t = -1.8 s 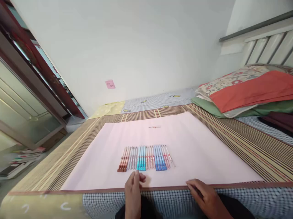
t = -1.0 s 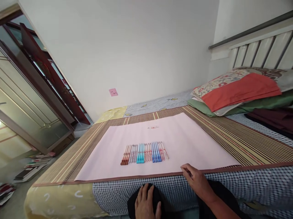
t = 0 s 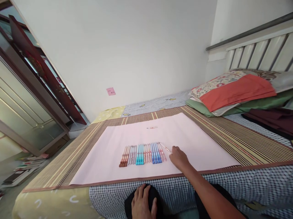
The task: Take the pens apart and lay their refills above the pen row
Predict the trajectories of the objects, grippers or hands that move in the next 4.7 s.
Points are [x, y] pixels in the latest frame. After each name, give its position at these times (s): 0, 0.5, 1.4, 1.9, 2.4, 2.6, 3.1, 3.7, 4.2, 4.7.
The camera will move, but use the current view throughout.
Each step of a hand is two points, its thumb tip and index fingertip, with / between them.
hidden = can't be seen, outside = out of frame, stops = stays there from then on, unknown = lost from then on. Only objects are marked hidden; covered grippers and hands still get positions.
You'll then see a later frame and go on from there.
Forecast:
cream patterned pen (barrel): [168, 149] [163, 138] [160, 136] [160, 135] [161, 135] [160, 135] [161, 135] [161, 135] [162, 135] [158, 137]
left hand: [151, 199]/[150, 186] [150, 182]/[152, 180] [152, 137]/[152, 136] [149, 134]/[151, 136] [153, 136]/[152, 135] [149, 134]/[151, 141] [149, 134]/[152, 138] [151, 136]/[152, 139] [148, 135]/[149, 140] [143, 138]/[146, 139]
right hand: [174, 153]/[172, 152] [169, 141]/[169, 142] [156, 135]/[157, 137] [156, 135]/[157, 138] [156, 135]/[157, 138] [156, 135]/[157, 137] [156, 135]/[157, 137] [156, 135]/[157, 137] [160, 133]/[158, 135] [156, 136]/[157, 138]

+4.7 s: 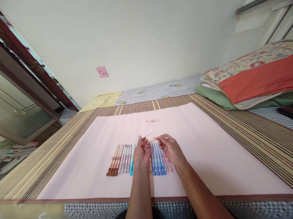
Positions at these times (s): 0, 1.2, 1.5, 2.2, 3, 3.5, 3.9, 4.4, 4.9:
cream patterned pen (barrel): [163, 139] [157, 152] [157, 152] [159, 153] [160, 154] [160, 157] [160, 155] stops
white pen refill: [148, 134] [164, 132] [165, 131] [161, 132] [158, 137] [160, 140] [159, 139] [156, 134] [157, 135]
translucent pen tip section: hidden [150, 136] [150, 136] [150, 137] [153, 137] [157, 138] [156, 136] [162, 124] [158, 122]
left hand: [140, 136]/[144, 138] [148, 137]/[147, 135] [146, 138]/[147, 135] [150, 137]/[151, 133] [152, 135]/[152, 136] [156, 136]/[155, 142] [159, 138]/[157, 141] [151, 135]/[150, 136] [152, 134]/[152, 136]
right hand: [159, 136]/[160, 139] [171, 129]/[170, 130] [173, 129]/[172, 130] [168, 131]/[167, 131] [161, 133]/[161, 134] [161, 139]/[158, 138] [162, 135]/[160, 135] [163, 124]/[163, 123] [158, 123]/[157, 123]

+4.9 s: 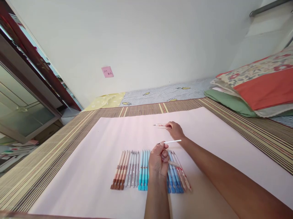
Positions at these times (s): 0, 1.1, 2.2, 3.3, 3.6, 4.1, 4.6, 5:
cream patterned pen (barrel): [174, 164] [174, 164] [171, 163] [173, 164] [174, 164] [168, 158] [171, 155] [169, 137]
white pen refill: [170, 142] [171, 142] [165, 133] [162, 128] stops
left hand: [165, 141]/[163, 143] [164, 142]/[163, 143] [161, 141]/[158, 142] [162, 142]/[161, 143] [163, 141]/[162, 143] [144, 140]/[154, 140] [140, 140]/[153, 138] [139, 143]/[148, 139]
right hand: [167, 128]/[165, 127] [169, 126]/[167, 126] [174, 133]/[173, 135] [170, 127]/[168, 129] [170, 127]/[168, 129] [165, 139]/[166, 141] [168, 157]/[170, 158] [172, 136]/[173, 138]

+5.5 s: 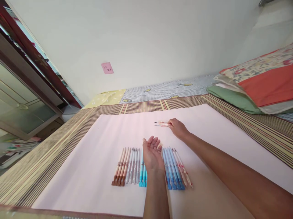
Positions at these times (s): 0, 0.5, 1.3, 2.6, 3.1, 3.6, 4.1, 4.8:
pink patterned pen (barrel): [184, 167] [184, 167] [184, 167] [184, 167] [184, 167] [184, 167] [184, 167] [185, 161]
left hand: [144, 139]/[153, 137] [146, 139]/[154, 138] [144, 139]/[150, 137] outside/[144, 215] outside/[145, 215] outside/[146, 216] outside/[145, 218] outside/[144, 218]
right hand: [170, 125]/[169, 126] [170, 124]/[168, 125] [180, 148]/[180, 151] outside outside outside [187, 179]/[181, 168] [194, 168]/[191, 167]

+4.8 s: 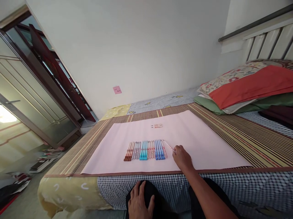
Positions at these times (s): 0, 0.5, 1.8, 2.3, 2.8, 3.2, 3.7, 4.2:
pink patterned pen (barrel): [170, 147] [175, 149] [164, 135] [165, 133] stops
left hand: [149, 196]/[144, 182] [154, 201]/[151, 184] [155, 136]/[154, 136] [157, 134]/[157, 137] [157, 133]/[158, 135] [157, 133]/[158, 135] [157, 133]/[158, 137] [155, 132]/[158, 138]
right hand: [175, 151]/[175, 151] [180, 152]/[178, 150] [163, 132]/[164, 135] stops

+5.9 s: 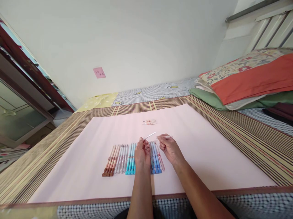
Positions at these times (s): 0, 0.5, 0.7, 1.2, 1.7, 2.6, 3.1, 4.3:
pink patterned pen (barrel): [165, 137] [153, 144] [149, 147] [154, 160] [153, 158] [158, 161] [158, 160] [156, 157]
white pen refill: [150, 135] [143, 132] [142, 132] [154, 137] [157, 137] [158, 135] [155, 137] [152, 124]
translucent pen tip section: hidden hidden hidden hidden [145, 138] [153, 141] [153, 139] [151, 126]
left hand: [142, 136]/[144, 141] [135, 135]/[139, 138] [134, 134]/[136, 139] [146, 136]/[145, 141] [144, 138]/[144, 137] [153, 140]/[153, 138] [152, 138]/[150, 137] [145, 138]/[146, 137]
right hand: [157, 137]/[161, 138] [147, 144]/[148, 145] [143, 150]/[147, 150] [157, 135]/[154, 133] [163, 136]/[160, 138] [158, 137]/[157, 137] [157, 139]/[157, 140] [155, 124]/[154, 125]

